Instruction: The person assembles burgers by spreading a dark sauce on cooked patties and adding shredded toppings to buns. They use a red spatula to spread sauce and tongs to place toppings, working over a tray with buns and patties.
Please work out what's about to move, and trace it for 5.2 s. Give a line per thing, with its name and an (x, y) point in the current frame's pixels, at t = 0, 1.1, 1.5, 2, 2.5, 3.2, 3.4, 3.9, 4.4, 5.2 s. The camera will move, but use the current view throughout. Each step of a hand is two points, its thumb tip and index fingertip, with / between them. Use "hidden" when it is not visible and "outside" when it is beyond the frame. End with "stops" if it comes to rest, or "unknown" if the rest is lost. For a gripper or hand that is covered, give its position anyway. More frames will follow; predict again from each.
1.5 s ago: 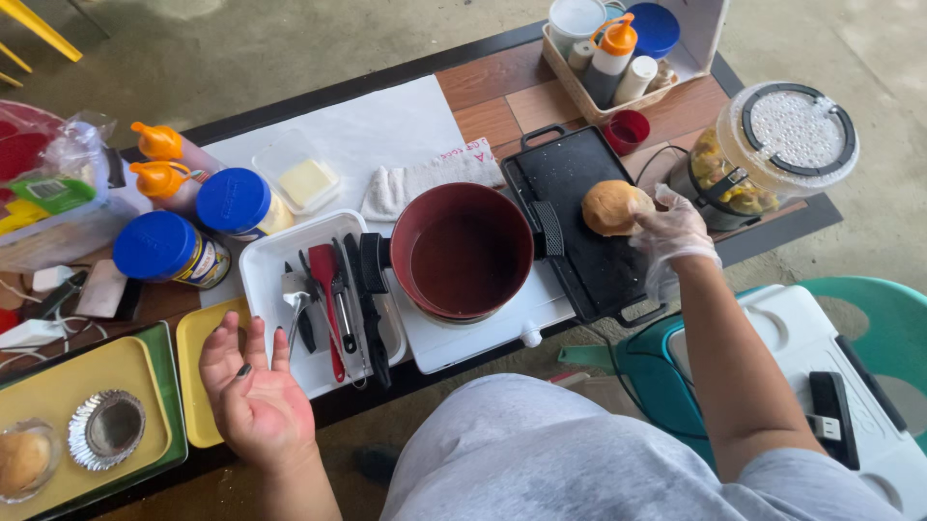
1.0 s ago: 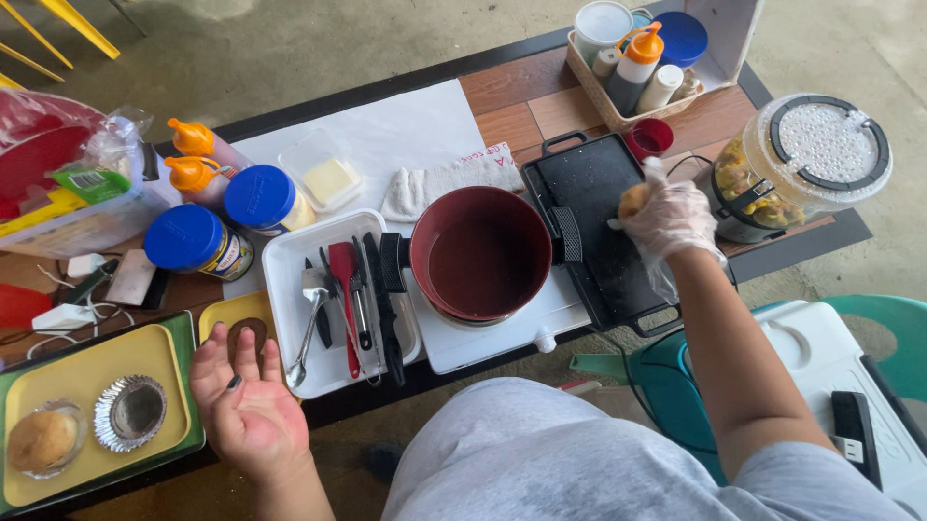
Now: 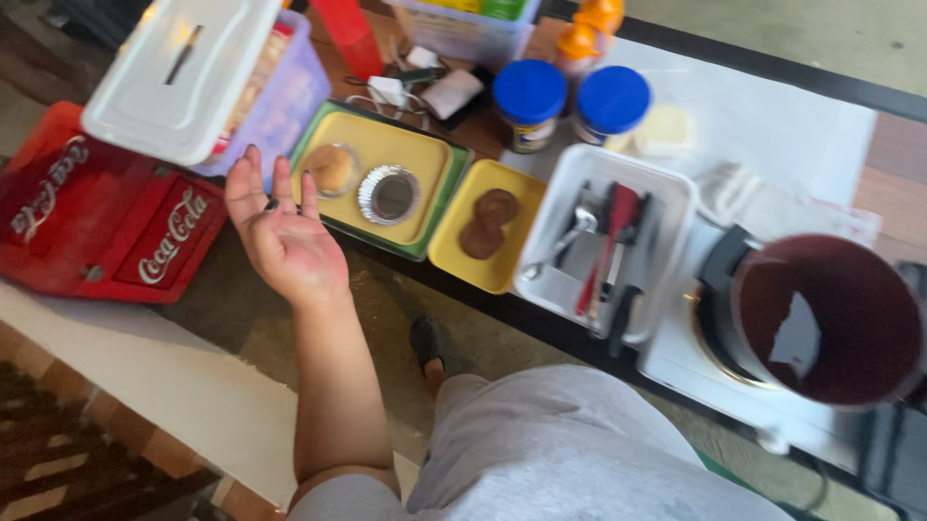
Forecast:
burger bun: hidden (410, 221) (381, 215) (375, 217) stops
blue jar lid: (530, 90) (530, 90) (530, 90) (530, 90) (530, 90) (530, 90) (530, 90) (409, 44) (446, 53) (438, 48)
left hand: (275, 212)/(239, 163) (371, 237)/(383, 221) (337, 235)/(338, 203) (344, 189)/(353, 196) (335, 172)/(338, 179) (294, 133)/(285, 102) (330, 155)/(332, 135) (459, 161)/(424, 98) (483, 157)/(459, 96) (481, 156)/(460, 97)
right hand: (791, 254)/(815, 243) (373, 224)/(404, 196) (352, 208)/(392, 194) (361, 178)/(327, 174) (331, 224)/(330, 206) (345, 107)/(344, 112) (347, 129)/(358, 128) (420, 111)/(472, 59) (476, 145)/(452, 74) (455, 140)/(461, 64)

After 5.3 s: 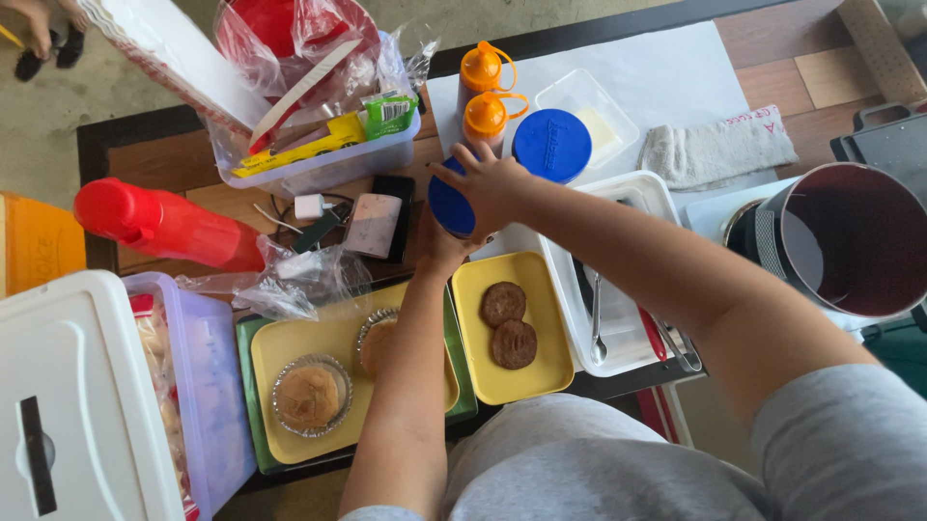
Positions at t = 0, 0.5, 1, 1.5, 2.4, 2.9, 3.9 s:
blue jar lid: (459, 195) (552, 179) (505, 271) (493, 289) (484, 284) (430, 277) (376, 302)
red spatula: (650, 333) (650, 333) (650, 333) (650, 333) (650, 333) (683, 284) (451, 237)
left hand: (489, 241)/(442, 187) (461, 254)/(416, 213) (445, 271)/(462, 253) (429, 286)/(453, 268) (418, 284)/(443, 265) (372, 288)/(391, 269) (344, 315)/(359, 293)
right hand: (478, 250)/(431, 163) (588, 160)/(523, 150) (577, 265)/(567, 251) (658, 312)/(666, 302) (676, 303)/(694, 266) (665, 298)/(678, 288) (524, 189)/(530, 191)

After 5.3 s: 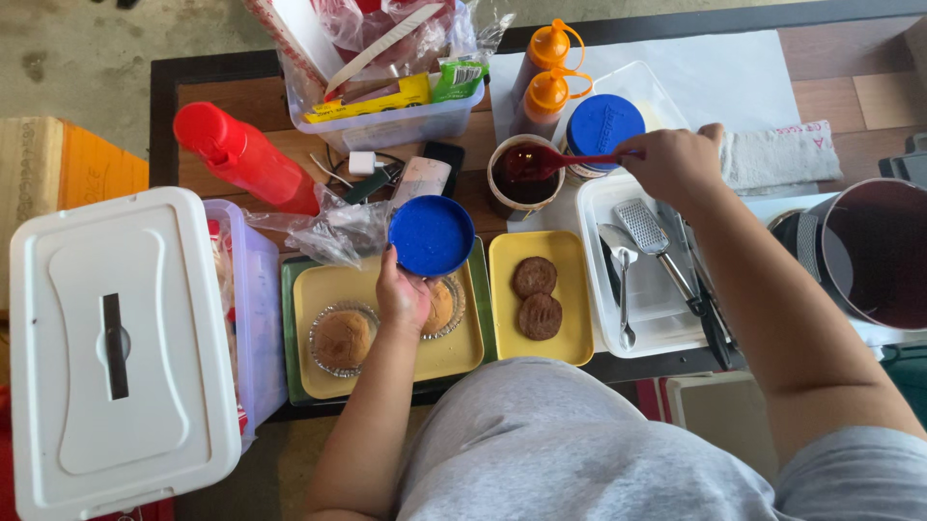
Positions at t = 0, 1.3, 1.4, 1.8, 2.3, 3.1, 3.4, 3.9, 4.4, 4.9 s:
blue jar lid: (430, 236) (412, 195) (404, 198) (530, 257) (655, 287) (641, 287) stops
red spatula: (569, 161) (559, 167) (563, 162) (582, 166) (585, 175) (587, 182) (583, 194) (588, 275) (560, 386) (559, 391)
left hand: (388, 247)/(404, 231) (379, 207)/(371, 185) (369, 213)/(359, 192) (496, 259)/(494, 230) (638, 282)/(633, 252) (483, 297)/(487, 274) (464, 325)/(470, 301) (422, 367)/(436, 342) (451, 378)/(467, 355) (477, 394)/(490, 366)
right hand: (621, 161)/(620, 160) (625, 186)/(621, 181) (626, 183)/(623, 179) (628, 166)/(620, 166) (616, 173)/(608, 174) (639, 202)/(630, 193) (635, 220)/(627, 207) (645, 311)/(636, 294) (603, 423)/(599, 402) (596, 427)/(590, 402)

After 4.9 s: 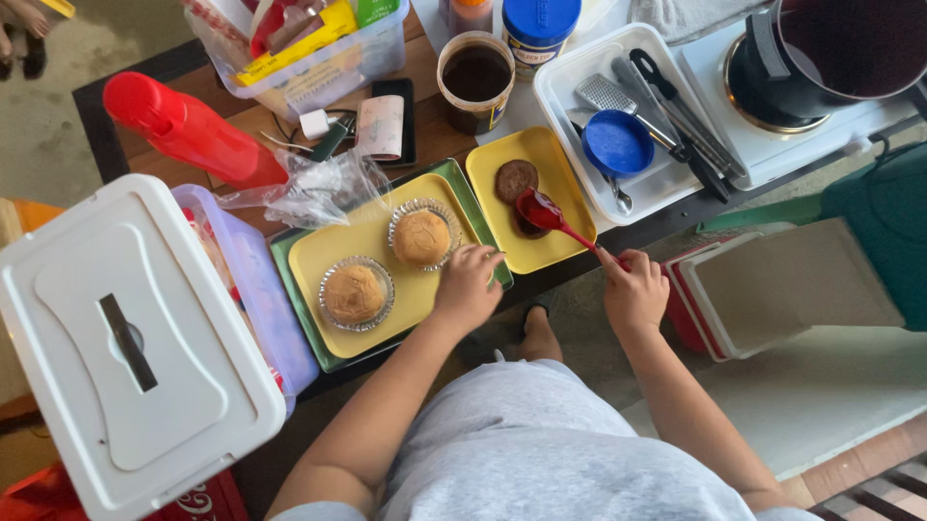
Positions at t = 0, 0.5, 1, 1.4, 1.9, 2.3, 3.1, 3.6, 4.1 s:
red spatula: (565, 229) (560, 243) (584, 246) (574, 246) (583, 265) (592, 231) (550, 243) (596, 230) (573, 228)
cooked patty: (532, 217) (532, 217) (532, 217) (532, 217) (532, 217) (532, 217) (514, 221) (565, 199) (550, 219)
left hand: (496, 286)/(499, 256) (507, 302)/(510, 268) (505, 305)/(507, 267) stops
right hand: (616, 277)/(602, 255) (619, 286)/(602, 265) (632, 289)/(616, 265) (627, 297)/(609, 273) (637, 304)/(618, 282) (629, 282)/(627, 262) (599, 279)/(590, 264) (629, 289)/(626, 267) (616, 288)/(603, 264)

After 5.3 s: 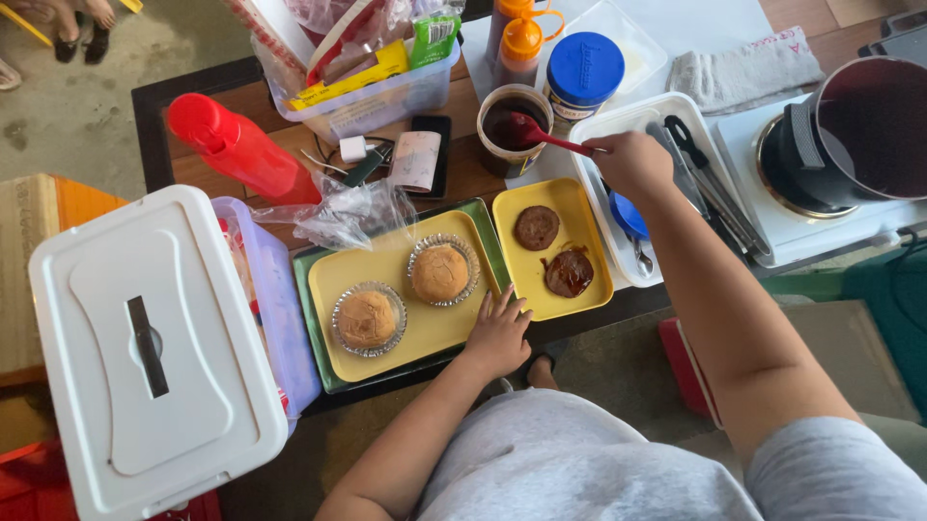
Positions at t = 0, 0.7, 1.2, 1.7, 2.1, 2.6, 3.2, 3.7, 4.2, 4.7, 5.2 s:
red spatula: (546, 139) (555, 142) (607, 211) (608, 280) (605, 301) (622, 286) (611, 308) (605, 311) (592, 261) (579, 275) (606, 242)
right hand: (599, 157)/(585, 148) (602, 191)/(593, 173) (655, 272)/(648, 249) (658, 334)/(652, 322) (658, 347)/(645, 330) (662, 343)/(651, 322) (656, 358)/(645, 338) (657, 368)/(646, 348) (640, 322)/(626, 295) (629, 330)/(610, 304) (643, 298)/(637, 274)

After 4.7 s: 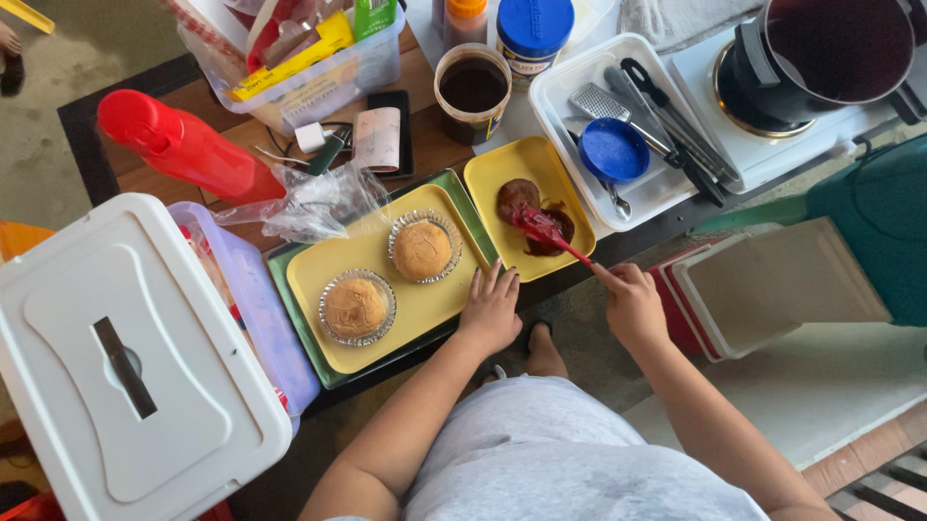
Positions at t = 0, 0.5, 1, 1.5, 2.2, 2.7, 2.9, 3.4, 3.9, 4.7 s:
red spatula: (558, 240) (579, 204) (516, 88) (517, 86) (529, 103) (542, 146) (552, 209) (561, 241) (557, 243) (553, 240)
left hand: (514, 318)/(513, 273) (513, 316)/(514, 276) (517, 290)/(515, 249) (463, 93)/(441, 79) (459, 123)/(433, 101) (460, 216)/(443, 183) (472, 236)/(455, 201) (484, 267)/(469, 231) (464, 296)/(445, 266) (475, 272)/(461, 239)
right hand: (613, 287)/(591, 263) (622, 253)/(613, 230) (567, 104)/(550, 95) (564, 89)/(550, 89) (592, 132)/(581, 119) (605, 188)/(593, 169) (608, 247)/(598, 227) (622, 283)/(603, 266) (616, 280)/(594, 265) (609, 288)/(584, 263)

